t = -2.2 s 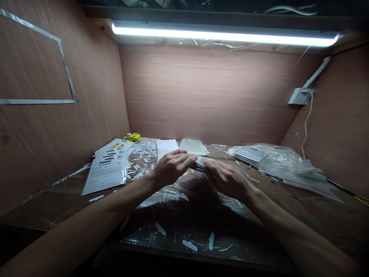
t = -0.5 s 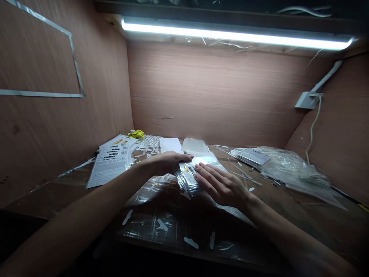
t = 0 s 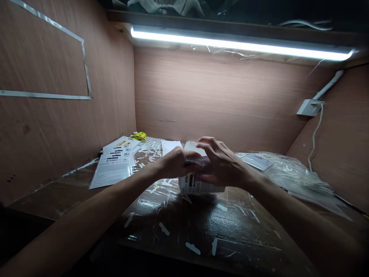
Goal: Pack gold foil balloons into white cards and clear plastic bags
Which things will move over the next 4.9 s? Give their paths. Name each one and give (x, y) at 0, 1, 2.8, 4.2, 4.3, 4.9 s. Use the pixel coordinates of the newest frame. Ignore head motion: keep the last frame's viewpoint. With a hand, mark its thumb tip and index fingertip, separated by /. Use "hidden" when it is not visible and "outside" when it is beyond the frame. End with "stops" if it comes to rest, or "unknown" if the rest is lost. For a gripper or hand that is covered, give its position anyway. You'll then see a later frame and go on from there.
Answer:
stack of white printed cards: (199, 177) (206, 183) (214, 169) (206, 192) (207, 193) (207, 196)
clear plastic bag: hidden hidden (173, 155) (193, 140) (191, 147) (194, 142)
left hand: (199, 170)/(202, 164) (210, 184)/(199, 162) (166, 154)/(161, 152) (191, 150)/(188, 149) (189, 146)/(187, 147) (196, 158)/(194, 153)
right hand: (198, 177)/(195, 155) (203, 184)/(203, 172) (219, 156)/(213, 162) (208, 175)/(200, 178) (209, 175)/(201, 179) (209, 177)/(202, 182)

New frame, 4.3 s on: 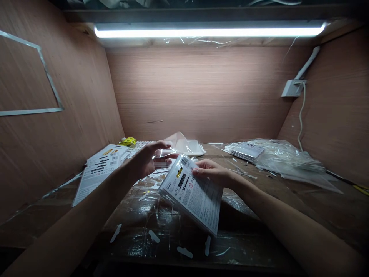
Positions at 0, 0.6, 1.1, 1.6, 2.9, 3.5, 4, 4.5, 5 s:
stack of white printed cards: (193, 192) (193, 196) (193, 197) (193, 198) (189, 179) (190, 173) (191, 170) (186, 171) (182, 171)
clear plastic bag: (173, 146) (175, 141) (177, 142) (179, 142) (183, 127) (181, 141) (184, 148) stops
left hand: (170, 147)/(169, 147) (177, 158)/(178, 153) (180, 156)/(179, 159) (179, 149)/(177, 156) (145, 135)/(189, 144) (166, 149)/(184, 139) (184, 164)/(185, 141) (179, 146)/(184, 146) (176, 135)/(180, 144)
right hand: (193, 173)/(187, 179) (192, 176)/(188, 182) (191, 178)/(189, 184) (190, 179)/(188, 186) (197, 164)/(194, 139) (198, 158)/(197, 140) (198, 157)/(194, 153) (193, 160)/(192, 155) (189, 163)/(189, 156)

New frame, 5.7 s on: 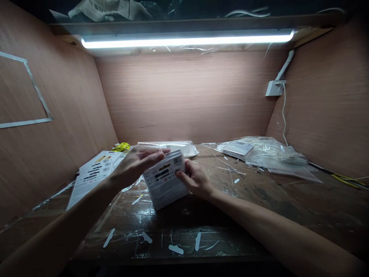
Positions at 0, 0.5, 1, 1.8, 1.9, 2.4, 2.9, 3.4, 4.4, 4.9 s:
clear plastic bag: (164, 152) (163, 159) (158, 160) (159, 161) (160, 161) (161, 160) (160, 161) (161, 159) (160, 162) (160, 163)
left hand: (165, 156)/(170, 152) (163, 174)/(163, 161) (160, 174)/(153, 163) (161, 168)/(154, 164) (161, 169)/(155, 165) (152, 162)/(154, 164) (145, 162)/(154, 161) (145, 169)/(154, 164) (139, 172)/(151, 169) (141, 179)/(151, 179)
right hand: (176, 173)/(176, 169) (177, 178)/(175, 173) (178, 177)/(173, 171) (173, 185)/(169, 172) (170, 191)/(167, 176) (168, 187)/(166, 179) (167, 187)/(166, 178) (167, 187)/(166, 180) (169, 190)/(167, 182) (170, 190)/(168, 181)

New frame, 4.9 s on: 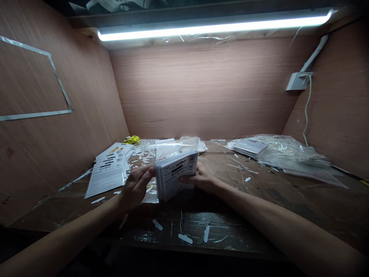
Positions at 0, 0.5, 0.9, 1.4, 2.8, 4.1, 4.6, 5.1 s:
stack of white printed cards: (176, 175) (176, 175) (174, 175) (174, 176) (166, 181) (167, 177) (169, 177) (171, 177)
clear plastic bag: (171, 155) (171, 154) (167, 152) (183, 153) (183, 142) (271, 113) (216, 112) (195, 114)

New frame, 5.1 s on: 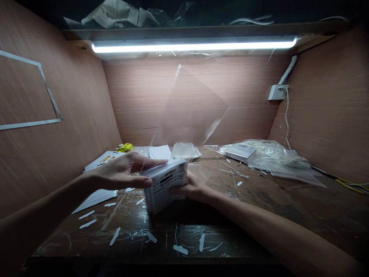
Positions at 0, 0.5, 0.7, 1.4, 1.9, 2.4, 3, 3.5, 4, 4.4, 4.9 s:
stack of white printed cards: (165, 185) (165, 185) (166, 186) (166, 186) (166, 185) (165, 186) (165, 185) (167, 148) (170, 153) (168, 153) (168, 157)
clear plastic bag: (187, 123) (177, 125) (178, 122) (174, 124) (164, 131) (159, 138) (165, 149) (151, 130) (152, 135) (152, 140) (158, 146)
left hand: (154, 181)/(166, 164) (149, 172)/(161, 162) (156, 183)/(161, 164) (155, 184)/(155, 167) (153, 187)/(156, 180) (158, 178)/(157, 164) (163, 190)/(163, 178) (162, 142)/(160, 142) (167, 150)/(167, 149) (166, 154)/(167, 153) (167, 156)/(165, 154)
right hand: (172, 195)/(169, 181) (171, 194)/(168, 183) (171, 194)/(168, 184) (172, 196)/(167, 183) (172, 194)/(168, 179) (173, 197)/(166, 182) (173, 187)/(173, 178) (181, 163)/(176, 168) (182, 166)/(178, 172) (185, 163)/(181, 171) (183, 167)/(179, 173)

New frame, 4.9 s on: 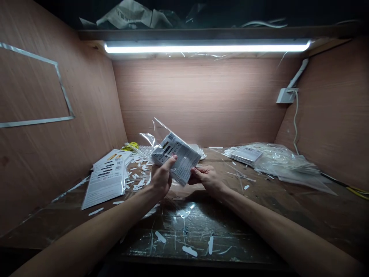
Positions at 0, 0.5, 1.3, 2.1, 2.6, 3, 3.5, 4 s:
stack of white printed cards: (176, 158) (177, 157) (177, 152) (185, 151) (183, 157) (185, 153) (175, 158) (175, 155)
clear plastic bag: (167, 146) (170, 147) (174, 148) (183, 149) (181, 155) (184, 151) (175, 157) (176, 156)
left hand: (177, 156)/(173, 154) (176, 152)/(172, 150) (180, 157)/(177, 154) (169, 156)/(175, 150) (165, 147)/(165, 150) (154, 142)/(159, 145) (174, 155)/(173, 153) (180, 159)/(180, 157)
right hand: (192, 168)/(186, 174) (192, 168)/(187, 175) (192, 168)/(188, 172) (200, 167)/(197, 169) (198, 165)/(195, 168) (200, 164)/(197, 164) (190, 171)/(188, 174) (190, 166)/(188, 170)

